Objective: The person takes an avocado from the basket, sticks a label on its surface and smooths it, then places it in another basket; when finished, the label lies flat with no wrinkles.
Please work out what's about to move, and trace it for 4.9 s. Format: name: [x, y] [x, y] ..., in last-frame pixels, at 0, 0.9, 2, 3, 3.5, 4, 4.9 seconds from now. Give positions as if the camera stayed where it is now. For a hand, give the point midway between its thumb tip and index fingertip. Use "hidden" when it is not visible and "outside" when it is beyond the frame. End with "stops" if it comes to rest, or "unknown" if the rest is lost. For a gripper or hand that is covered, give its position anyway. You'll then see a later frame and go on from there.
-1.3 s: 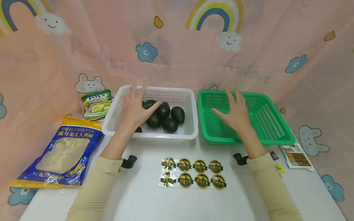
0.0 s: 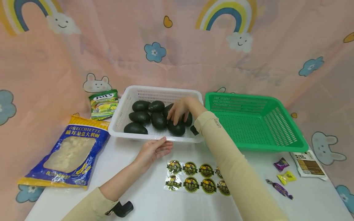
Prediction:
dark green avocado: [176, 128] [178, 129] [180, 124] [199, 128] [206, 160] stops
sheet of round fruit labels: [198, 177] [198, 177] [198, 177] [199, 177] [198, 179] [196, 187] [195, 187]
round black and gold label: [174, 167] [174, 167] [174, 167] [175, 166] [173, 170] [170, 179] [169, 180]
round black and gold label: [190, 168] [190, 168] [190, 168] [190, 167] [188, 171] [186, 179] [185, 179]
round black and gold label: [206, 170] [206, 170] [206, 170] [207, 170] [205, 173] [203, 179] [202, 179]
round black and gold label: [209, 185] [209, 185] [209, 185] [209, 184] [208, 186] [207, 195] [207, 195]
left hand: [169, 140] [169, 140] [170, 140] [187, 186] [184, 193] [179, 205] [169, 185]
right hand: [171, 122] [175, 127] [178, 125] [196, 127] [203, 159] [201, 162] [201, 162]

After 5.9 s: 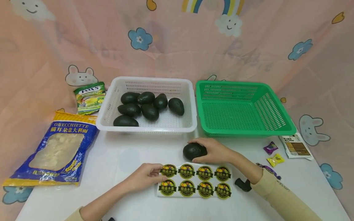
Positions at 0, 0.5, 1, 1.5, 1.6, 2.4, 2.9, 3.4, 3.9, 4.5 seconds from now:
sheet of round fruit labels: [194, 180] [197, 183] [200, 183] [203, 184] [203, 185] [206, 188] stops
round black and gold label: [169, 171] [172, 171] [175, 171] [177, 173] [178, 173] [188, 162] [193, 156] stops
round black and gold label: [186, 171] [189, 172] [194, 170] [195, 170] [195, 170] [197, 178] stops
round black and gold label: [205, 173] [208, 175] hidden hidden hidden [214, 178] stops
round black and gold label: [205, 190] [208, 192] [211, 192] [217, 193] stops
left hand: [169, 177] [172, 177] [175, 178] [175, 186] [174, 186] [182, 165] [188, 158] [188, 157] [187, 156] [191, 155]
right hand: [191, 152] [191, 151] [185, 172] [185, 172] [185, 171] [196, 162] [202, 157] [202, 155] [201, 153] [198, 156]

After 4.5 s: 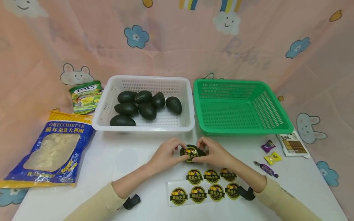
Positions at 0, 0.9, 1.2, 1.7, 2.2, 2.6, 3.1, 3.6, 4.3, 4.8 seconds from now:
dark green avocado: [192, 153] [193, 156] [207, 150] [217, 120] [215, 120] [216, 105] stops
dark green avocado: [147, 111] [147, 111] [147, 111] [147, 111] [147, 111] [147, 111] [147, 111] [148, 112] [156, 120] [164, 112]
round black and gold label: [191, 154] [190, 158] [203, 151] [218, 120] hidden hidden hidden hidden hidden hidden
left hand: [189, 155] [194, 159] [207, 150] [221, 121] [222, 128] [178, 139] [159, 132] stops
right hand: [196, 155] [228, 136] [229, 135] [229, 136] [228, 136] [219, 141] [168, 115] [143, 104] [152, 121] [161, 113]

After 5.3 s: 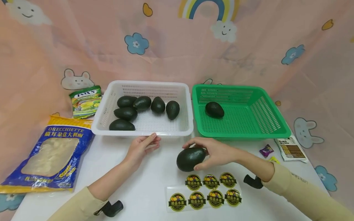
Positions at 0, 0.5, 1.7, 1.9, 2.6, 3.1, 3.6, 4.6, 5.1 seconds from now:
round black and gold label: [193, 182] [193, 182] [193, 182] [193, 182] [189, 180] [191, 169] [192, 162] stops
round black and gold label: [215, 198] [215, 198] [215, 198] [215, 198] [207, 195] stops
left hand: [158, 136] [158, 136] [186, 188] [185, 190] [180, 182] [183, 176] [187, 162] [186, 159] [197, 161]
right hand: [189, 157] [193, 161] [191, 160] [192, 158] [196, 182] [198, 172] [201, 163] [200, 156] [198, 159]

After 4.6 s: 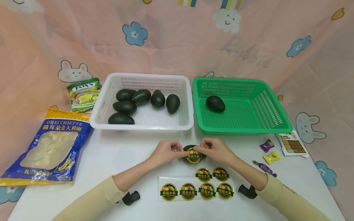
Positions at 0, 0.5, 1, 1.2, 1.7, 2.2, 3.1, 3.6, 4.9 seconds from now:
dark green avocado: [194, 153] [194, 154] [195, 154] [198, 156] [221, 112] [212, 122] stops
dark green avocado: [158, 99] [158, 99] [158, 99] [158, 99] [158, 99] [158, 99] [158, 99] [158, 99] [152, 117]
round black and gold label: [194, 155] [193, 155] [193, 155] [196, 155] [222, 110] [217, 123] [212, 116] stops
left hand: [186, 155] [197, 156] [197, 158] [202, 157] [226, 114] [222, 120] [160, 130] stops
right hand: [200, 151] [198, 154] [224, 134] [225, 134] [224, 136] [224, 137] [215, 142] [158, 96] [149, 120]

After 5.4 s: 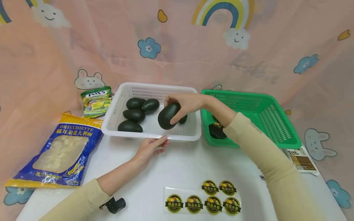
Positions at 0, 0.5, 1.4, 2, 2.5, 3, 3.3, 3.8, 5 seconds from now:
dark green avocado: [169, 116] [197, 165] [199, 165] [199, 154] stops
sheet of round fruit labels: [202, 198] [202, 198] [203, 196] [199, 188] [193, 190] [190, 198] stops
round black and gold label: [210, 188] [210, 188] [211, 186] [197, 179] [198, 172] [202, 162] [199, 164] [198, 168] [201, 158]
round black and gold label: [213, 205] [213, 205] [214, 204] [200, 193] [204, 186] [203, 177] [201, 180] [203, 187] [199, 197]
left hand: [169, 140] [169, 139] [200, 195] [186, 190] [187, 190] [188, 187] [195, 177] [197, 184] [194, 163]
right hand: [169, 117] [195, 165] [196, 165] [207, 180] [207, 172] [211, 164] [208, 166] [207, 169] [209, 160]

